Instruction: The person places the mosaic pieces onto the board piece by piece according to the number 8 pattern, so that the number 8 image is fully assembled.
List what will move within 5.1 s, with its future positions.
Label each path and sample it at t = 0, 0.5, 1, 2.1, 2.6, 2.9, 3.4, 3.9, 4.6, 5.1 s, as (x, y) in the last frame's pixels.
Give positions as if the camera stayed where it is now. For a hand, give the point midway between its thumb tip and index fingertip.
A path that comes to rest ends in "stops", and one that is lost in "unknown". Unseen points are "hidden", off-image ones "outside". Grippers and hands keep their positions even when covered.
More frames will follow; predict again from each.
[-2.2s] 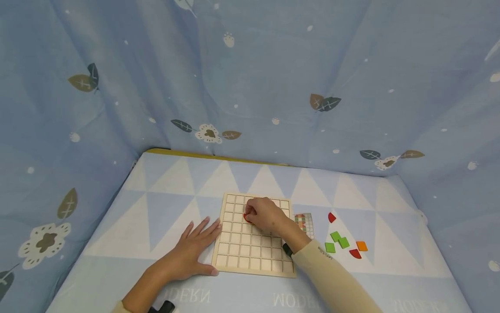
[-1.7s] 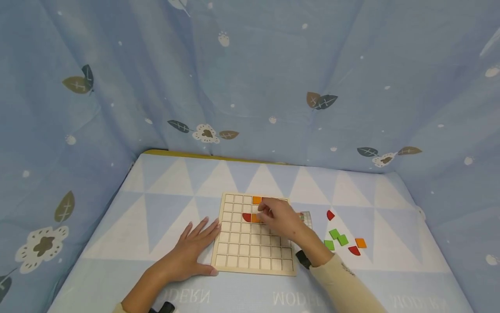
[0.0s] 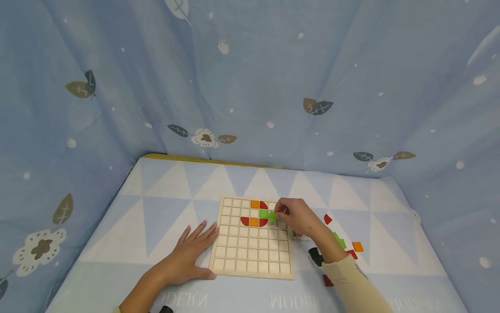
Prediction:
green square tile: (273, 217) (244, 210) stops
red quarter-circle tile: (327, 219) (327, 219) (327, 219) (327, 219) (327, 217) (326, 213) (267, 196) (246, 203) stops
right hand: (273, 216) (244, 208) (244, 209) (319, 214) (325, 221) (321, 212) (266, 194) (244, 201) (270, 207) (314, 226)

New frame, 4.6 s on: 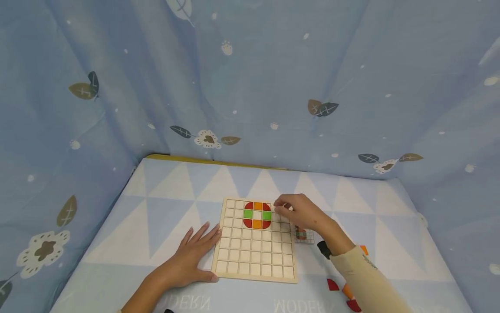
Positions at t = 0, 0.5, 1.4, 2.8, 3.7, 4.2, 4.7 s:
orange square tile: (347, 290) (347, 290) (348, 289) (259, 231) stops
right hand: (273, 209) (318, 229) (346, 288) (259, 230) (260, 235) (328, 242) (359, 261)

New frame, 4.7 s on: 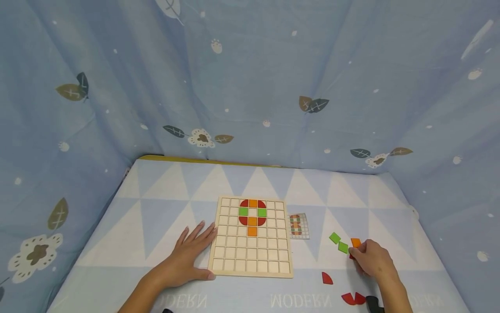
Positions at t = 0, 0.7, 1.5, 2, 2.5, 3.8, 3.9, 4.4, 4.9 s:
red quarter-circle tile: (352, 254) (342, 244) (263, 230) stops
green square tile: (343, 247) (343, 247) (343, 247) (343, 247) hidden (330, 251) (322, 249) (268, 239) (262, 242)
right hand: (353, 254) (340, 245) (260, 228) (259, 230) (303, 230) (331, 252) (323, 251) (272, 243) (266, 244)

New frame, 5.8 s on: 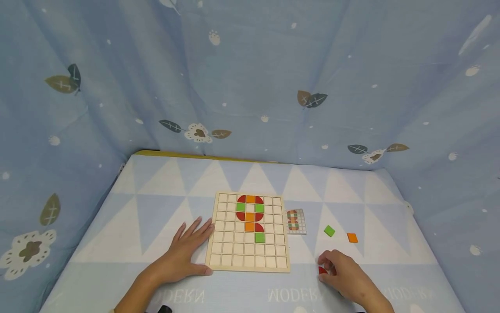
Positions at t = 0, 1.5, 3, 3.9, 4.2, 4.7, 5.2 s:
red quarter-circle tile: (323, 271) (262, 249) stops
red quarter-circle tile: (343, 291) (343, 291) hidden (339, 292) (319, 282) (312, 274) (312, 274)
red quarter-circle tile: (355, 292) (355, 292) hidden (350, 293) (329, 282) (320, 266) (320, 266)
right hand: (317, 272) (265, 249) (290, 256) (345, 296) (327, 285) (327, 250) (353, 242)

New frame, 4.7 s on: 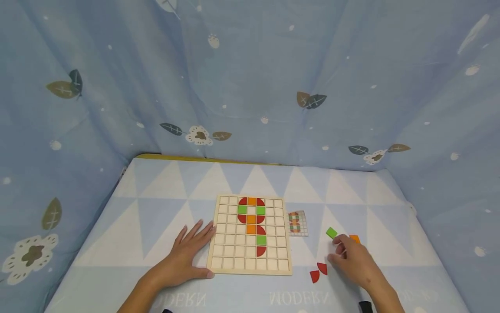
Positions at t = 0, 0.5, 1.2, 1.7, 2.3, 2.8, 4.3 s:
orange square tile: (355, 239) (353, 238) (325, 232) (265, 243) (250, 252) stops
green square tile: (331, 233) (331, 233) (331, 233) (331, 233) (331, 233) (331, 233) (324, 245)
right hand: (330, 252) (356, 244) (326, 237) (268, 243) (251, 249) (262, 245) (323, 250)

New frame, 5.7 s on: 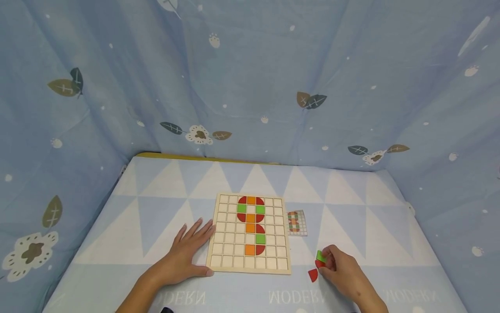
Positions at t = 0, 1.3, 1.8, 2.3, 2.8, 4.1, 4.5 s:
red quarter-circle tile: (320, 264) (263, 250) (241, 250) stops
green square tile: (321, 256) (322, 255) (322, 255) (322, 255) (322, 255) (320, 252) (297, 240)
right hand: (319, 265) (263, 249) (240, 246) (236, 251) (247, 249) (320, 256) (298, 239)

